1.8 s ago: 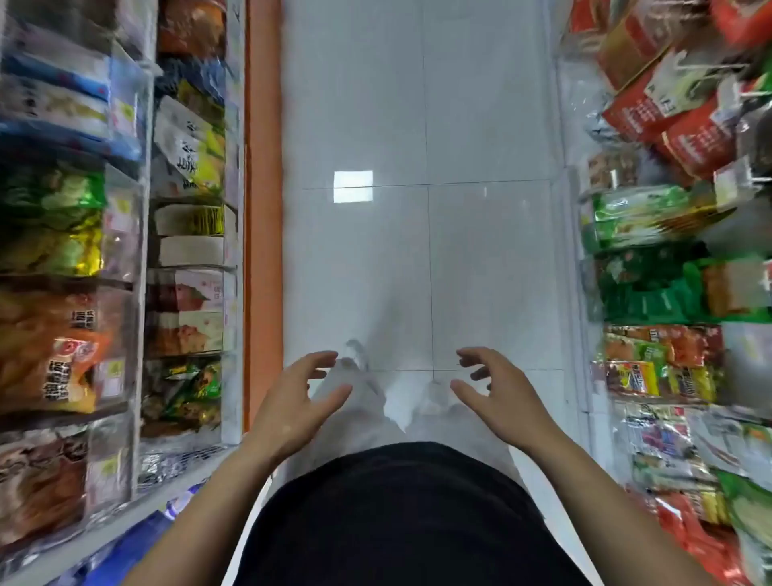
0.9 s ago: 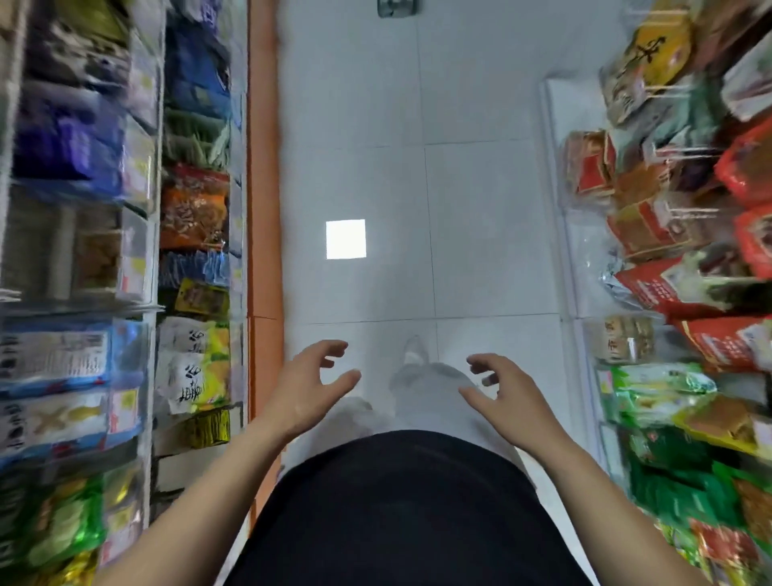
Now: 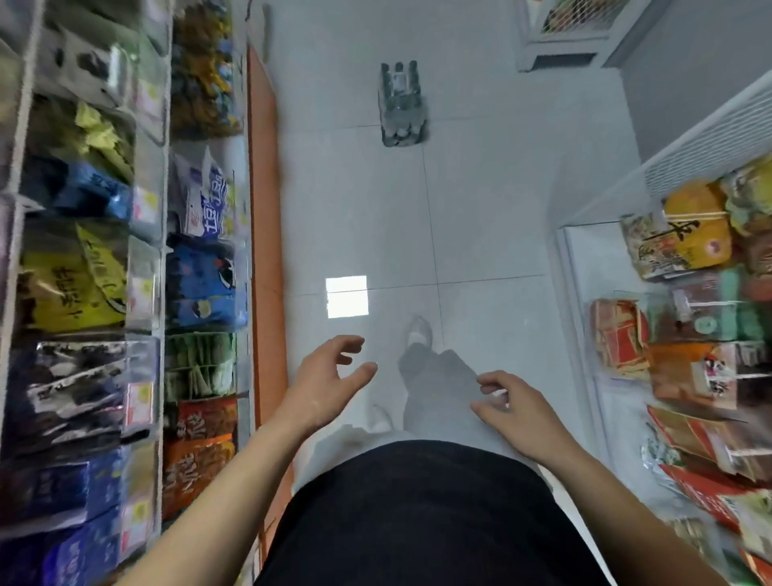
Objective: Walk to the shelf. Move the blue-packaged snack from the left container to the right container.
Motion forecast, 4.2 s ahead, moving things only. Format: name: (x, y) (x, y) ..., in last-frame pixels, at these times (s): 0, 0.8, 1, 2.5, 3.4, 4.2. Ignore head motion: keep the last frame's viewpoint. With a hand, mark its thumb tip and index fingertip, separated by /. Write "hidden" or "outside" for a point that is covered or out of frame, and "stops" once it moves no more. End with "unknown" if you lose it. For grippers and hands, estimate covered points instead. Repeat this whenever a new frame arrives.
left hand: (374, 362)/(364, 339) (321, 55)/(314, 59) outside outside (217, 82)/(203, 80) (217, 73)/(195, 67)
right hand: (471, 404)/(474, 380) (411, 63)/(412, 60) (427, 22)/(430, 19) outside (217, 65)/(210, 66) (194, 38)/(188, 42)

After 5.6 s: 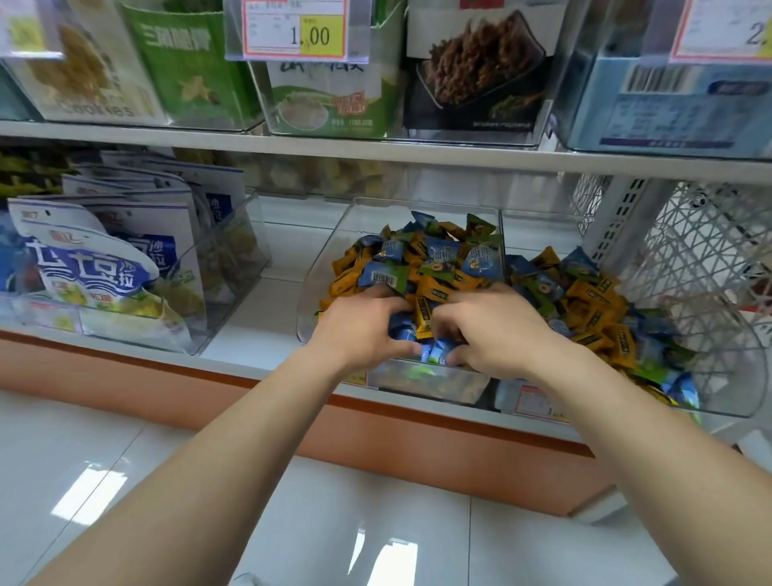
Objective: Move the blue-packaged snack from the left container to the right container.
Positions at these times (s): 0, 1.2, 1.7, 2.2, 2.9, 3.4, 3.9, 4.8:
bunch of blue-green snack packets: (422, 344) (470, 286) (559, 292) hidden hidden hidden hidden hidden
bunch of blue-green snack packets: hidden hidden hidden hidden (367, 319) (382, 297) (378, 275) (378, 285)
left hand: (424, 347)/(415, 305) (459, 290)/(456, 265) (429, 344)/(427, 335) (372, 324)/(370, 327) (371, 306)/(369, 294) (405, 300)/(388, 270) (395, 279)/(369, 250) (392, 300)/(372, 266)
right hand: (437, 354)/(440, 334) (480, 255)/(477, 237) (557, 293)/(549, 268) (414, 334)/(401, 333) (404, 346)/(412, 335) (410, 290)/(401, 287) (448, 289)/(447, 235) (394, 245)/(405, 232)

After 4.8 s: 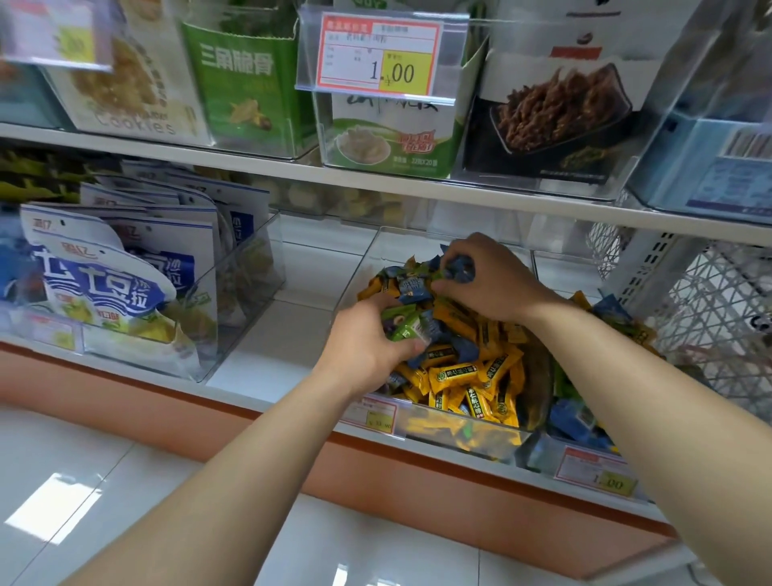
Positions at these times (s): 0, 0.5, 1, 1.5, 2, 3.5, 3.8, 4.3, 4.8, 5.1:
bunch of blue-green snack packets: (410, 324) (394, 321) (570, 318) (587, 332) hidden hidden hidden hidden hidden hidden
bunch of blue-green snack packets: (456, 268) (419, 269) (679, 332) (651, 353) hidden hidden hidden hidden hidden hidden
bunch of blue-green snack packets: hidden hidden hidden hidden (450, 356) (342, 298) (296, 322) (285, 349) (282, 339) (298, 317)
blue-green snack packet: hidden hidden (343, 371) (343, 371) (343, 371) (343, 371) (342, 371) (377, 342) (353, 354) (369, 298)
left hand: (425, 342)/(404, 303) (409, 336)/(389, 298) (600, 337)/(565, 296) (595, 336)/(571, 302) (447, 371)/(431, 340) (354, 294)/(345, 279) (312, 313)/(295, 291) (296, 336)/(300, 324) (291, 326)/(295, 310) (310, 309)/(306, 281)
right hand: (428, 282)/(440, 270) (402, 290)/(403, 256) (646, 331)/(653, 306) (630, 368)/(649, 314) (490, 338)/(475, 310) (403, 301)/(400, 284) (350, 364)/(345, 362) (369, 305)/(361, 328) (332, 369)/(342, 351) (369, 289)/(375, 279)

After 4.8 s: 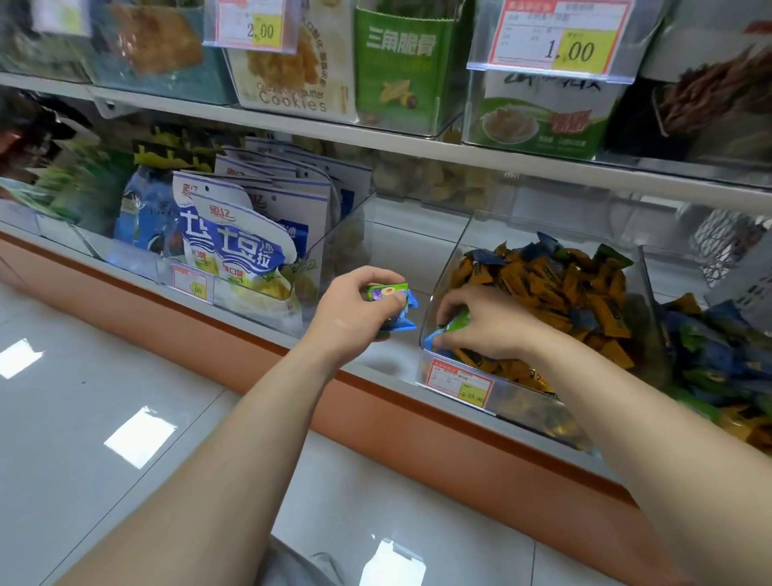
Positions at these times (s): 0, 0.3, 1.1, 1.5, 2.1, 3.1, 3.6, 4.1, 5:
bunch of blue-green snack packets: (392, 306) (413, 286) (746, 304) (710, 322) hidden hidden hidden hidden hidden
blue-green snack packet: (449, 329) (475, 276) (722, 337) hidden hidden hidden hidden hidden hidden
bunch of blue-green snack packets: hidden hidden hidden hidden (484, 336) (415, 319) (444, 294) (399, 298) (406, 297)
blue-green snack packet: hidden hidden hidden hidden hidden hidden hidden (448, 346) (469, 340)
left hand: (401, 295)/(405, 280) (426, 279)/(423, 253) (662, 315)/(668, 287) (492, 360)/(486, 346) (496, 357)/(492, 320) (434, 314)/(430, 295) (456, 295)/(455, 274) (405, 296)/(401, 279) (412, 293)/(409, 277)
right hand: (428, 340)/(437, 324) (478, 267)/(481, 258) (720, 295)/(745, 280) (681, 336)/(735, 290) (502, 354)/(489, 308) (471, 349)/(472, 330) (462, 289)/(461, 294) (464, 344)/(458, 325) (462, 340)/(466, 330)

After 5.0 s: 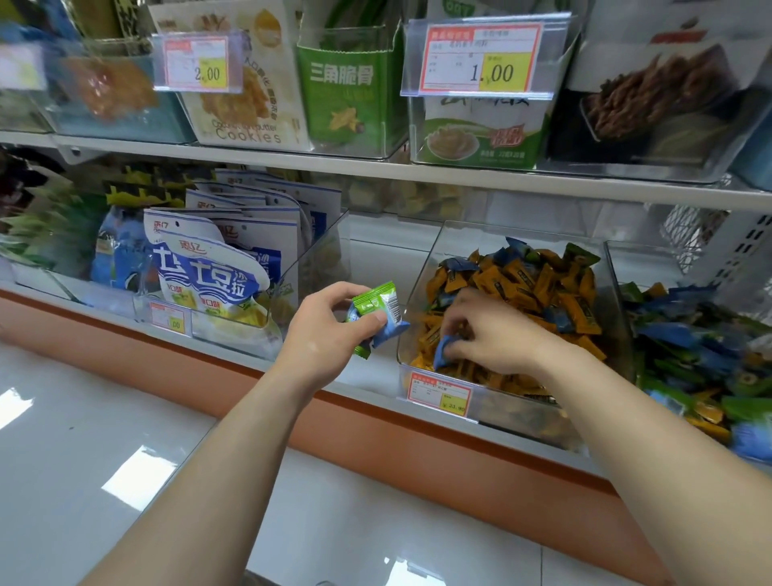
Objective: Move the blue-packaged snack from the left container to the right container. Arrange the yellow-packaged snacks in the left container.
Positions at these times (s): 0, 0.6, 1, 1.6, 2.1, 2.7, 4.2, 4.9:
bunch of blue-green snack packets: (378, 314) (505, 293) (620, 318) (728, 310) hidden hidden hidden hidden
blue-green snack packet: (446, 350) (520, 318) hidden hidden hidden hidden hidden hidden
blue-green snack packet: hidden hidden hidden hidden (581, 304) (676, 323) hidden hidden
blue-green snack packet: hidden hidden hidden hidden hidden hidden (537, 340) (691, 299)
left hand: (382, 310)/(379, 294) (505, 298)/(489, 271) (586, 312)/(583, 273) (577, 322)/(566, 303) (597, 323)/(592, 293) (583, 337)/(558, 336) (544, 360)/(545, 328) (572, 300)/(577, 287)
right hand: (439, 351)/(443, 340) (527, 266)/(499, 265) (623, 293)/(610, 279) (741, 314)/(739, 297) (618, 287)/(601, 270) (651, 318)/(651, 340) (612, 331)/(603, 291) (683, 297)/(677, 279)

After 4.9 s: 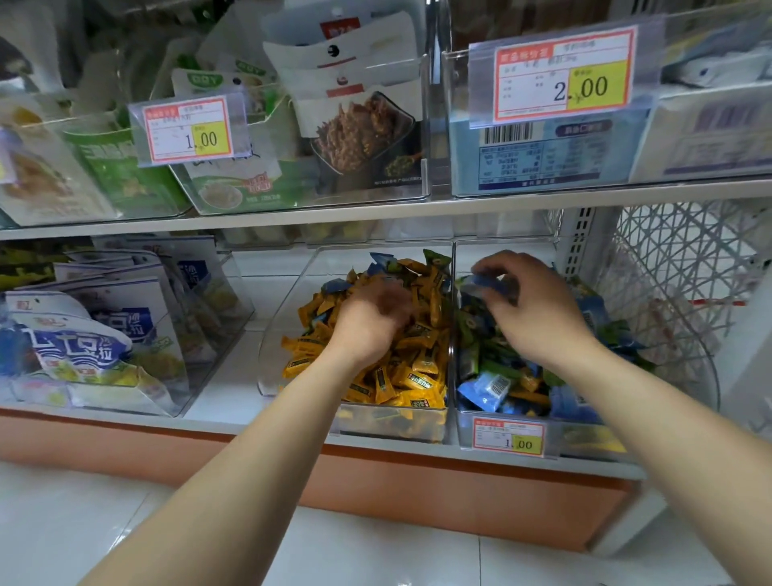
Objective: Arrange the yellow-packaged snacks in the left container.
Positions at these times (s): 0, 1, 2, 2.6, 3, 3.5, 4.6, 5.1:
blue-green snack packet: (487, 288) (477, 300) hidden hidden hidden hidden hidden hidden
blue-green snack packet: hidden hidden hidden hidden (434, 306) (442, 289) (481, 285) hidden
blue-green snack packet: hidden hidden hidden hidden hidden hidden (382, 293) (403, 293)
left hand: (408, 305)/(413, 292) (431, 362)/(420, 337) (451, 304)/(448, 280) (405, 333)/(402, 335) (441, 313)/(447, 300) (421, 276)/(422, 271) (375, 294)/(381, 276) (413, 311)/(409, 272)
right hand: (482, 287)/(472, 272) (458, 303)/(457, 277) (474, 310)/(482, 312) (437, 315)/(444, 273) (441, 314)/(448, 275) (446, 293)/(431, 274) (472, 294)/(479, 274) (451, 302)/(452, 284)

